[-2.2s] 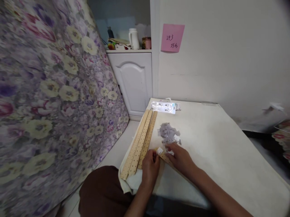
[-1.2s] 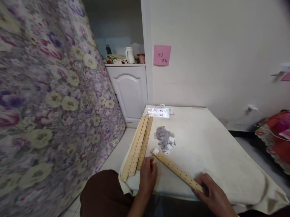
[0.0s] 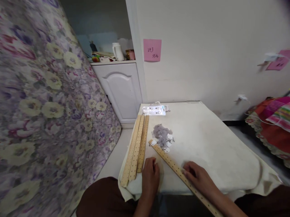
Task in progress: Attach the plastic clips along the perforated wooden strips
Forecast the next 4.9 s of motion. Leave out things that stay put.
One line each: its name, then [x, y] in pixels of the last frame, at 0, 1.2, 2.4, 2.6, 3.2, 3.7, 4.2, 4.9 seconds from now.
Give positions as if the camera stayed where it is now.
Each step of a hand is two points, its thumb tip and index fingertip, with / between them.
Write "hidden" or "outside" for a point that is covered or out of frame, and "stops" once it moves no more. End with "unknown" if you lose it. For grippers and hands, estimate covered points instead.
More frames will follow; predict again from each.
perforated wooden strip: [181, 175] [176, 172] stops
white plastic clip: [167, 150] [168, 148] [159, 150] [160, 149] [160, 149] stops
left hand: [156, 164]/[157, 161] [157, 163]/[159, 160] [157, 153]/[159, 153] [158, 153]/[160, 152] [158, 153]/[160, 153] [159, 152]/[160, 152] [159, 151]/[158, 153] [161, 153]/[161, 153]
right hand: [185, 171]/[186, 173] [169, 146]/[169, 151] [163, 151]/[160, 148] [163, 148]/[160, 147] [164, 148]/[161, 148] [164, 151]/[161, 148] [163, 153]/[158, 151] [164, 148]/[163, 148]

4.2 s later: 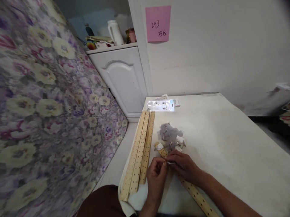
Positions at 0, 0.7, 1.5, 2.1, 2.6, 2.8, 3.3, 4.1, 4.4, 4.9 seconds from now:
right hand: [172, 165]/[165, 161] [172, 157]/[171, 156] [174, 159]/[169, 157] [174, 159]/[170, 157] [174, 159]/[170, 157] [175, 159]/[170, 158] [173, 160]/[169, 157] [173, 159]/[169, 155] [174, 160]/[170, 154] [173, 161]/[169, 157]

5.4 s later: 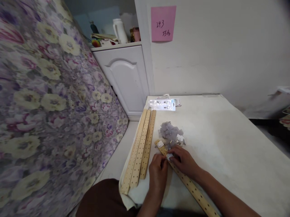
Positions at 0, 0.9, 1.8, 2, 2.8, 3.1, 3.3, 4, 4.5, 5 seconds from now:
white plastic clip: [180, 138] [180, 138] [188, 143] [190, 153] [183, 180] [183, 175] [184, 172] stops
left hand: [165, 160]/[168, 162] [166, 162]/[165, 161] [167, 173]/[168, 173] [175, 181]/[175, 175] [180, 184]/[182, 178] [181, 180]/[182, 177] [181, 179]/[183, 177] stops
right hand: [172, 158]/[168, 154] [187, 146]/[185, 146] [192, 145]/[188, 139] [194, 154]/[190, 147] [186, 176]/[186, 176] [187, 173]/[186, 172] [188, 171]/[186, 169] [188, 170]/[183, 167] [188, 170]/[183, 167] [186, 171]/[183, 167]

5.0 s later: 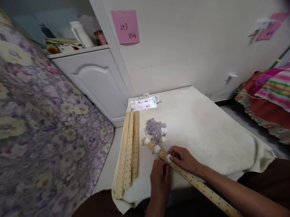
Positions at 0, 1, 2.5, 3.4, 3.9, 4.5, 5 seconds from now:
perforated wooden strip: [186, 175] [186, 175] [186, 175] [186, 175] [185, 176] [181, 173] [181, 173]
white plastic clip: [169, 159] [169, 163] [170, 166] [170, 166] [170, 167] [164, 169] [164, 169]
left hand: [168, 165]/[169, 166] [167, 166]/[169, 167] [166, 166]/[168, 167] [167, 167]/[168, 167] [166, 169]/[168, 167] [165, 174]/[165, 169] [165, 174]/[165, 169]
right hand: [171, 158]/[169, 156] [169, 160]/[168, 155] [169, 159]/[167, 157] [179, 163]/[177, 159] [187, 184]/[185, 171] [185, 178]/[185, 173] [186, 178]/[185, 174]

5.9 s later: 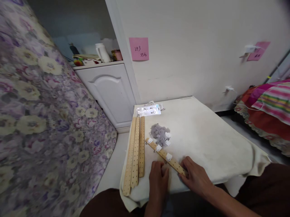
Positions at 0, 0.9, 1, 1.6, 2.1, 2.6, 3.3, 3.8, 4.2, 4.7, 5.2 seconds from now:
left hand: [166, 170]/[165, 167] [166, 163]/[168, 165] stops
right hand: [183, 174]/[183, 170] [172, 156]/[168, 153] [171, 157]/[168, 153] [171, 156]/[168, 154] [170, 157]/[169, 154] [169, 157]/[169, 154] [169, 156]/[168, 153] [170, 155]/[168, 154] [168, 155]/[168, 154] stops

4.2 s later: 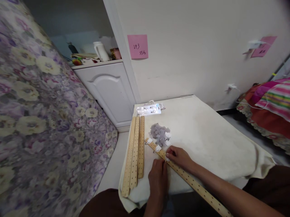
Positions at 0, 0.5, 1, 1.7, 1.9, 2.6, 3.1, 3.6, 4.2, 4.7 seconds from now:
white plastic clip: hidden [168, 136] [168, 136] [168, 136] [168, 136] [168, 136] [186, 146] [184, 170] [181, 173] [181, 167]
left hand: [165, 163]/[167, 164] [165, 163]/[167, 164] [164, 164]/[167, 165] [164, 164]/[166, 164] [165, 165]/[164, 162] [162, 164]/[160, 161] [163, 165]/[162, 163] [189, 175]/[179, 163] [183, 176]/[179, 175] [179, 174]/[180, 173]
right hand: [168, 155]/[168, 155] [167, 157]/[168, 154] [167, 157]/[168, 155] [172, 151]/[171, 152] [172, 147]/[173, 146] [174, 143]/[174, 146] [188, 149]/[188, 150] [192, 173]/[188, 175] [186, 172]/[185, 170] [186, 166]/[182, 166]

